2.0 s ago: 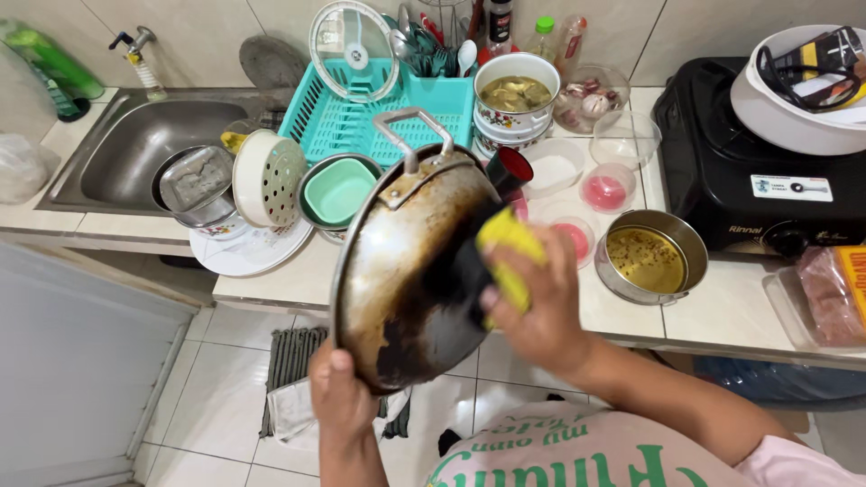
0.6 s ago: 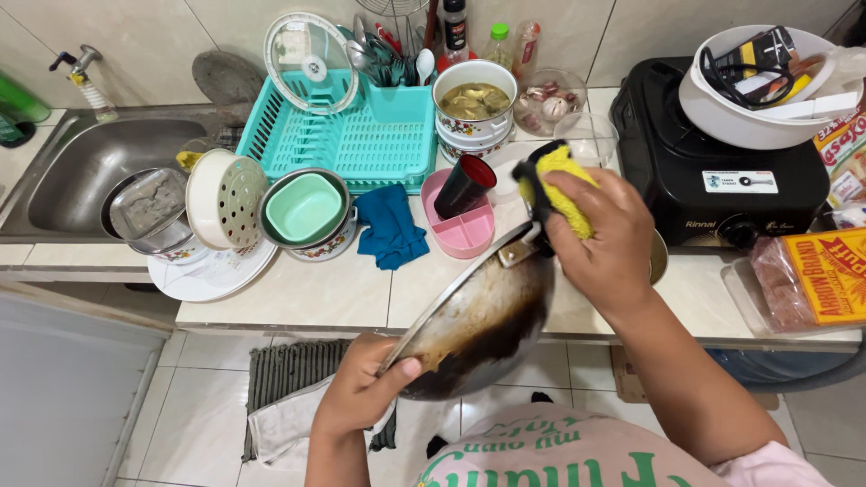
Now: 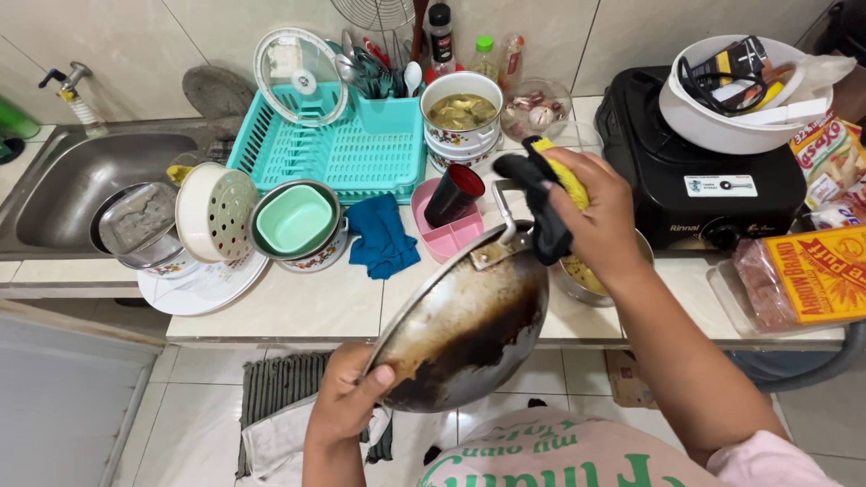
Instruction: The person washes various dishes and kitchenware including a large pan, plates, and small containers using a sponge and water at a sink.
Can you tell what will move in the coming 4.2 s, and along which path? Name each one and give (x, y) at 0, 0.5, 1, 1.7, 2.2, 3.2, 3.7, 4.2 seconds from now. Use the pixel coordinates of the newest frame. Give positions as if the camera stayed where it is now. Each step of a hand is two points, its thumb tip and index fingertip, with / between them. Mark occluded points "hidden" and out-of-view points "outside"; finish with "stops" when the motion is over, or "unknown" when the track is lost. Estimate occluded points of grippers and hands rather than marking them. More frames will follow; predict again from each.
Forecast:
scorched metal wok: (463, 322) (404, 226) (381, 234) (437, 298) (392, 286) (178, 403) (165, 374) outside
yellow and black cleaning cloth: (548, 193) (428, 352) (470, 292) (519, 212) (455, 298) (442, 316) (394, 324) hidden
left hand: (388, 377)/(405, 374) (328, 289)/(349, 259) (287, 304)/(316, 264) (342, 355)/(368, 343) (339, 348)/(356, 320) outside/(97, 456) (43, 477)/(85, 431) outside
right hand: (550, 192)/(547, 155) (444, 374)/(426, 350) (473, 315)/(476, 271) (517, 207)/(518, 177) (449, 311)/(452, 268) (405, 326)/(402, 296) (269, 341)/(278, 296) (78, 187)/(97, 107)

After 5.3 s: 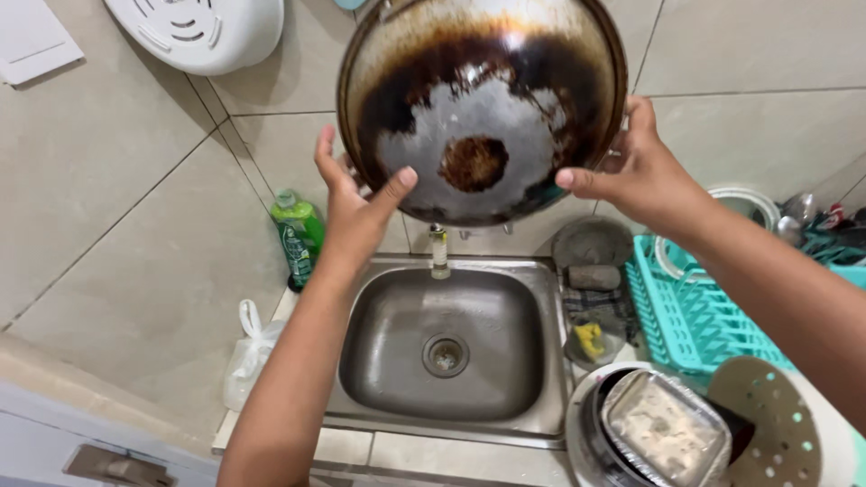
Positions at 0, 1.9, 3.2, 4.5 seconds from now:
cream perforated steamer basket: (765, 419) (765, 419) (765, 419) outside
left hand: (411, 173)/(328, 126) (411, 259)/(397, 224) (616, 440)/(581, 405) (739, 475)/(707, 412)

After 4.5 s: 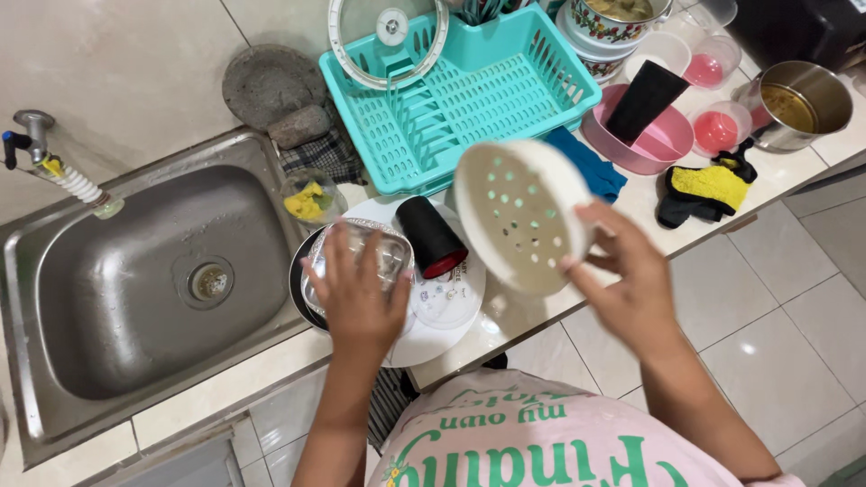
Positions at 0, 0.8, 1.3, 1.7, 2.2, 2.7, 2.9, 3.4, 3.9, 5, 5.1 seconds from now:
cream perforated steamer basket: (522, 216) (538, 167) (541, 155) stops
black cup with red interior: (430, 237) (460, 240) (569, 218) (774, 49) (644, 96) (656, 101) stops
stacked metal pots with foil tray: (352, 275) (352, 275) (352, 275) (352, 275) (352, 275) (352, 275) (351, 279) (339, 284) (385, 278) (660, 250) (663, 237)
left hand: (410, 270)/(377, 231) (441, 239)/(443, 208) (541, 200)/(556, 172) (574, 205)/(563, 164) (500, 249)/(480, 213) (264, 280)/(252, 269) (272, 290)/(284, 279) (265, 296)/(298, 272) (303, 276)/(320, 250) (609, 242)/(598, 226) (611, 234)/(598, 220)
right hand: (560, 264)/(572, 213) (585, 200)/(593, 182) (570, 269)/(615, 188) (718, 86)/(807, 41) (652, 91)/(700, 58) (516, 267)/(516, 230) (444, 286)/(430, 265) (406, 272)/(396, 273) (428, 289)/(445, 265) (700, 252)/(692, 240) (705, 240)/(694, 226)

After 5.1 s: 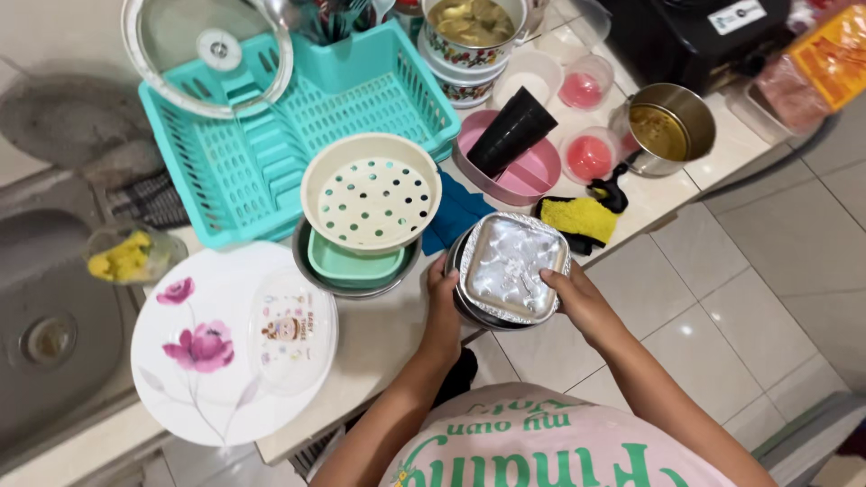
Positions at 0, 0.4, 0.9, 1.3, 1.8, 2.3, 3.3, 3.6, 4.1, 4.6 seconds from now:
yellow and black cleaning cloth: (579, 219) (579, 219) (579, 219) (579, 219) (579, 219) (579, 219) (585, 204) (595, 192) (622, 174) (586, 176)
cream perforated steamer basket: (371, 193) (371, 193) (371, 193) (371, 193) (371, 193) (371, 193) (371, 193) (400, 126) (399, 151) (394, 172)
stacked metal pots with foil tray: (510, 271) (513, 239) (518, 230) stops
clear plastic lid with cartoon print: (291, 333) (291, 333) (291, 333) (291, 333) (287, 329) (357, 221) (348, 101) stops
left hand: (452, 274)/(450, 255) (466, 240)/(458, 232) (440, 277)/(434, 257) (285, 320)/(258, 303) (259, 358)/(245, 337) (240, 337)/(240, 309) (437, 190)/(414, 144) (415, 149)/(387, 99) (427, 202)/(422, 184) (405, 234)/(417, 223)
right hand: (547, 272)/(548, 253) (557, 225)/(548, 214) (580, 236)/(581, 216) (402, 308)/(402, 276) (292, 375)/(288, 338) (371, 247)/(362, 219) (586, 229)/(604, 179) (600, 208)/(612, 175) (620, 188)/(636, 156) (580, 196)/(596, 153)

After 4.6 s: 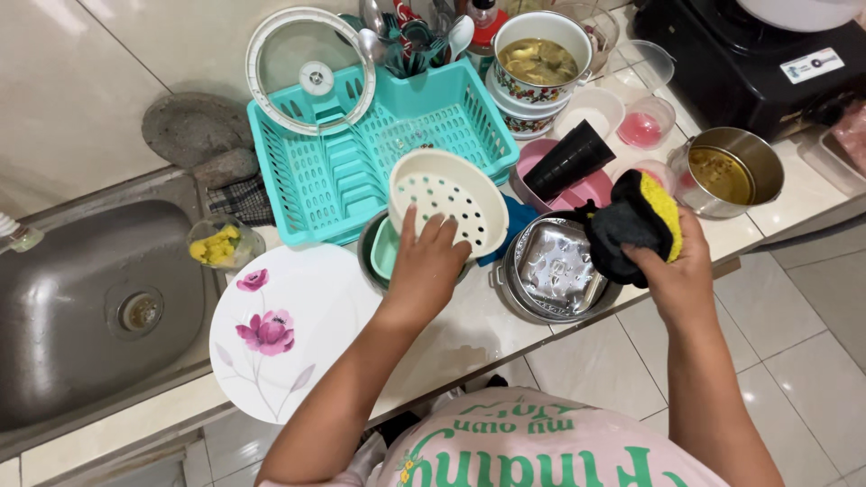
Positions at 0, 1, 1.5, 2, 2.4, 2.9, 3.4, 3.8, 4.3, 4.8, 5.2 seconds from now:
yellow and black cleaning cloth: (636, 227) (654, 247) (607, 235) (605, 241) (632, 263) (656, 276) (639, 272) (636, 269) (579, 271) (349, 319) (274, 343)
cream perforated steamer basket: (448, 203) (476, 195) (476, 195) (476, 195) (476, 195) (504, 172) (513, 162) (521, 165) (513, 171) stops
clear plastic lid with cartoon print: (417, 142) (426, 153) (425, 139) (438, 93) (473, 191) (499, 171) (514, 161) (521, 164) (512, 170) stops
left hand: (450, 262)/(463, 252) (422, 161)/(403, 131) (427, 148)/(389, 108) (398, 84)/(385, 67) (443, 174)/(422, 152) (486, 157)/(474, 128) (497, 165)/(480, 116) (501, 179)/(471, 128) (410, 302)/(384, 273) (275, 390)/(258, 354) (221, 364)/(218, 364)
right hand: (627, 246)/(648, 206) (646, 263)/(668, 224) (602, 255)/(622, 214) (598, 263)/(618, 219) (626, 285)/(647, 244) (649, 296)/(671, 257) (634, 291)/(652, 254) (634, 288)/(651, 250) (571, 298)/(582, 246) (352, 337)/(347, 285) (281, 337)/(286, 301)

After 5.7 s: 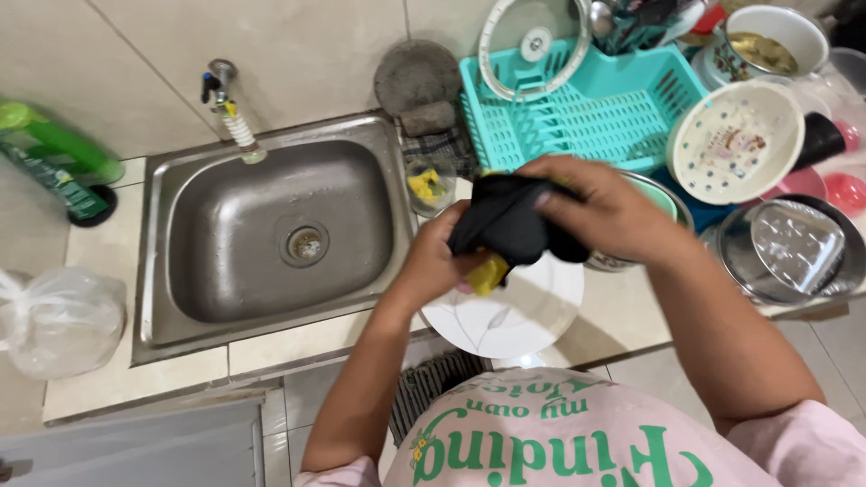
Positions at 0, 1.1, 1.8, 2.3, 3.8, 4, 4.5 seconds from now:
yellow and black cleaning cloth: (514, 227) (368, 223) (388, 256) (315, 214) (318, 165) (331, 185) (462, 262)
left hand: (488, 258)/(478, 195) (323, 217)/(380, 203) (362, 245)/(412, 231) (306, 234)/(345, 208) (362, 202)/(330, 189) (365, 212)/(322, 192) (433, 290)/(405, 259)
right hand: (539, 210)/(517, 188) (405, 255)/(357, 245) (374, 228)/(370, 239) (332, 149)/(281, 206) (295, 157)/(308, 162) (302, 169)/(320, 173) (452, 261)/(459, 222)

